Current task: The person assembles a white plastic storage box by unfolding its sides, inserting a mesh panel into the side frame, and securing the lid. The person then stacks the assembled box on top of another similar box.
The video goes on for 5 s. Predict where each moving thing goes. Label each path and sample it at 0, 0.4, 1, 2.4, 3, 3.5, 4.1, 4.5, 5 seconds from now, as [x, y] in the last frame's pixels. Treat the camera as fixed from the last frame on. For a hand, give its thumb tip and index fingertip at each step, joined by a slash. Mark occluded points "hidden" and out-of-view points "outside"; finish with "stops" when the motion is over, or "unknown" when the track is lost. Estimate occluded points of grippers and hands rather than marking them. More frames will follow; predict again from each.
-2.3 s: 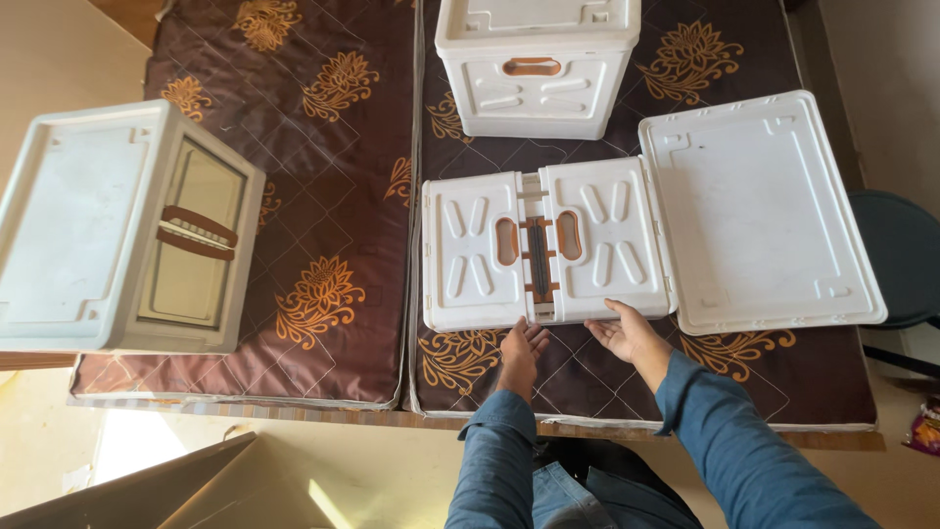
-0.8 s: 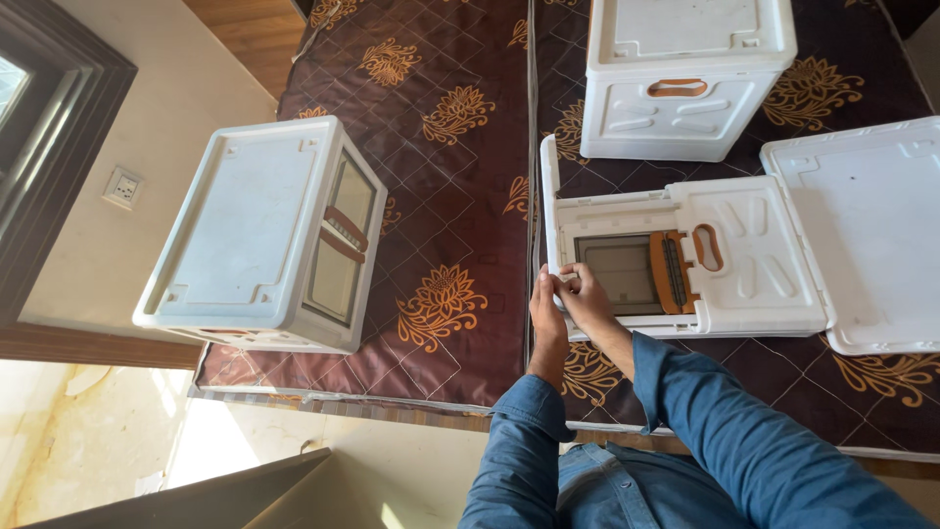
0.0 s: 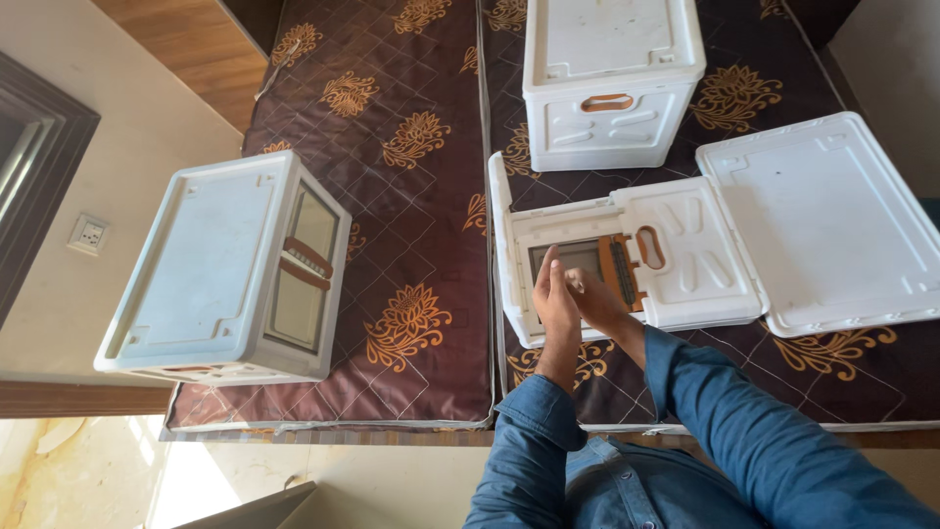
white folding plastic storage box: [629, 262] [620, 256] [606, 249] [616, 250] [635, 251] [655, 244] [621, 244] [621, 251] [612, 261]
left hand: [556, 262]/[554, 247] [589, 276]/[587, 270] [604, 287]/[602, 289] [650, 267]/[670, 274] [701, 256]/[708, 257] [663, 264]/[670, 262] [605, 262]/[612, 263] [584, 264]/[593, 265] [572, 270]/[582, 271]
right hand: [560, 285]/[566, 281] [617, 299]/[628, 283] [631, 297]/[643, 278] [678, 249]/[697, 227] [772, 218]/[766, 212] [751, 223]/[765, 193] [638, 265]/[651, 232] [611, 264]/[623, 237] [594, 274]/[598, 240]

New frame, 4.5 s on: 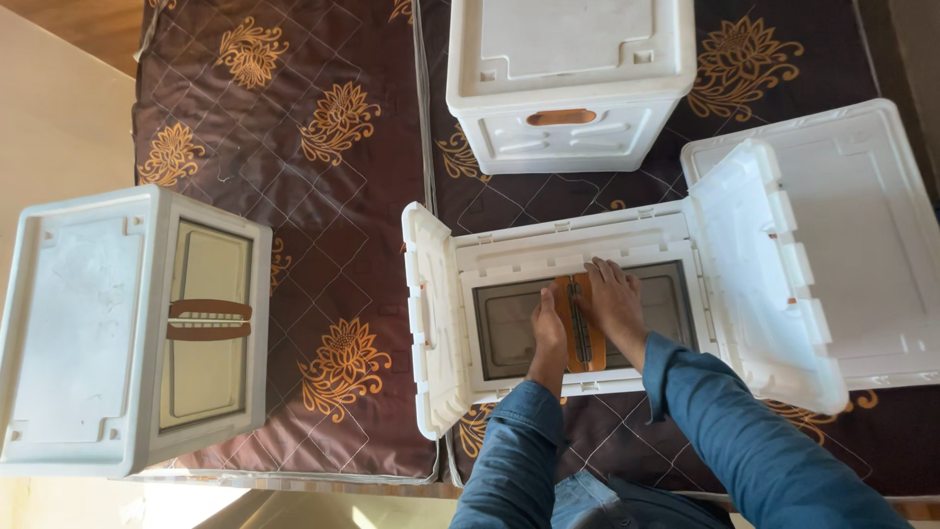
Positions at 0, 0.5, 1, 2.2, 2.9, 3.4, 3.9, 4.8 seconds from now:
white folding plastic storage box: [585, 298] [579, 311] [590, 301] [618, 334] [603, 374] [593, 370] [589, 400] [592, 328]
left hand: [545, 292]/[556, 286] [532, 297]/[545, 291] [542, 292]/[552, 284] [574, 392]/[553, 352] [470, 428]/[440, 406] [479, 435]/[436, 404] [533, 452]/[495, 424] [712, 413]/[710, 368]
right hand: [575, 298]/[590, 263] [556, 303]/[560, 259] [569, 300]/[572, 261] [617, 371]/[622, 352] [547, 415]/[568, 393] [508, 418]/[531, 394] [569, 427]/[589, 397] [745, 379]/[830, 342]

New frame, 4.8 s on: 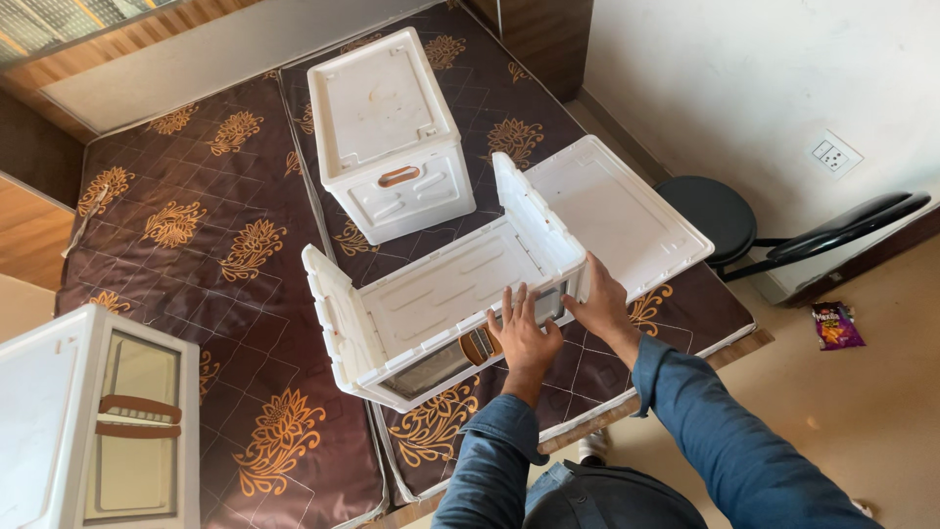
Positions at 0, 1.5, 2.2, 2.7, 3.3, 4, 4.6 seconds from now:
white folding plastic storage box: [452, 291] [460, 316] [459, 316] [465, 319] [454, 317] [449, 322] [451, 313]
left hand: [548, 324]/[534, 292] [475, 338]/[474, 336] [493, 342]/[477, 343] [505, 347]/[477, 345] [486, 365]/[454, 372] [446, 378]/[422, 376] [347, 385]/[313, 397]
right hand: [564, 297]/[590, 250] [549, 318]/[568, 317] [534, 329]/[533, 322] [531, 353]/[528, 335] [518, 348]/[518, 334] [455, 370]/[443, 357] [378, 379]/[382, 375]

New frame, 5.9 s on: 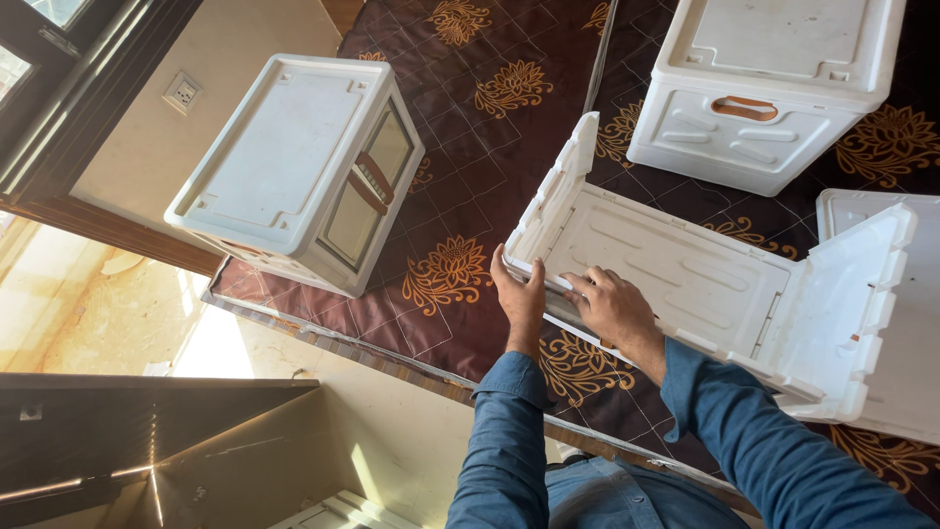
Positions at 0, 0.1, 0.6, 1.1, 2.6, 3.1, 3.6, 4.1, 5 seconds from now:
white folding plastic storage box: [683, 287] [684, 287] [685, 284] [680, 274] [733, 286] [710, 283] [731, 293] [756, 309] [717, 297]
left hand: [540, 261]/[501, 245] [537, 260]/[498, 245] [534, 253]/[497, 251] [673, 273]/[662, 253] [837, 411]/[828, 389] [839, 420]/[814, 387] [849, 416]/[841, 388] [845, 430]/[844, 397] [728, 353]/[697, 335]
right hand: [566, 298]/[567, 277] [566, 297]/[565, 276] [567, 297]/[569, 274] [679, 298]/[671, 277] [825, 338]/[806, 338] [807, 338]/[788, 340] [832, 364]/[825, 356] [849, 375]/[830, 378] [733, 350]/[731, 342]

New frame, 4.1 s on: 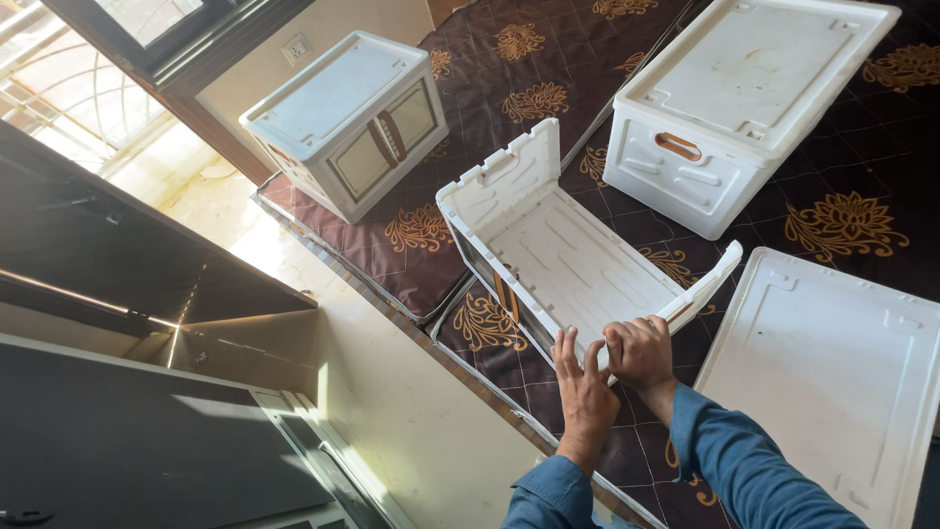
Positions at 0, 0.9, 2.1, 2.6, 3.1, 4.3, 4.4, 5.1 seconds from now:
left hand: [603, 374]/[599, 341] [546, 299]/[529, 279] [504, 280]/[503, 254] [514, 280]/[508, 254] [521, 273]/[510, 252] [640, 367]/[652, 322] [635, 370]/[649, 324] [642, 368]/[653, 334]
right hand: [609, 326]/[609, 336] [555, 302]/[562, 300] [512, 282]/[517, 273] [520, 295]/[528, 280] [542, 277]/[537, 258] [693, 256]/[698, 253] [701, 261]/[710, 260] [726, 271]/[730, 263]

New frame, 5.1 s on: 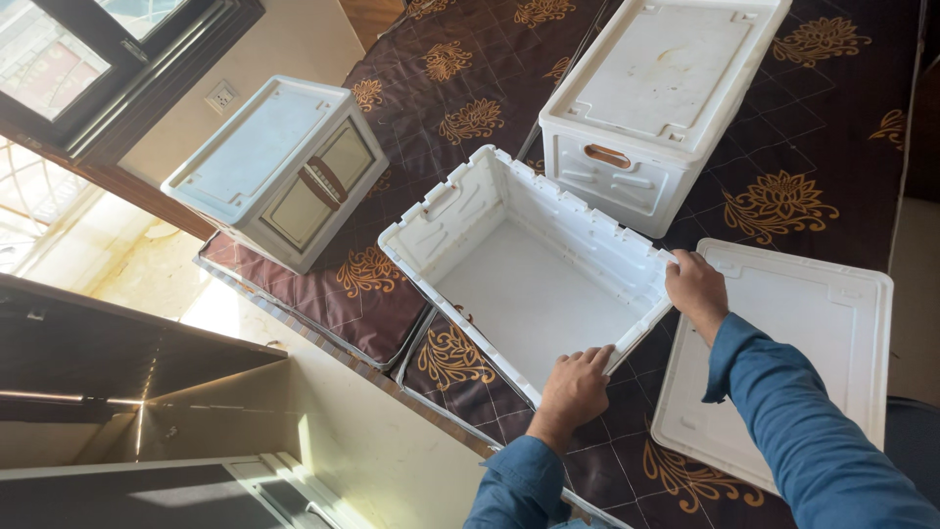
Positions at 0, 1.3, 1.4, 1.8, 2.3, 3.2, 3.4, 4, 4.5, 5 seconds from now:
white folding plastic storage box: [526, 279] [522, 324] [517, 322] [520, 313] [515, 310] [512, 315] [509, 306] [512, 310] [515, 296] [512, 295]
left hand: [604, 381]/[609, 345] [573, 427]/[583, 384] [603, 411]/[613, 375] [620, 387]/[622, 367] [614, 385]/[616, 367] [615, 388]/[613, 360] [615, 377]/[605, 339] [535, 270]/[531, 244] [519, 219]/[521, 196] [516, 206]/[517, 177]
right hand: [671, 263]/[674, 254] [652, 344]/[655, 314] [648, 349]/[650, 312] [654, 342]/[644, 319] [652, 370]/[645, 329] [644, 373]/[642, 330] [625, 340]/[630, 308] [558, 250]/[571, 223] [537, 223]/[547, 194] [534, 217]/[542, 186]

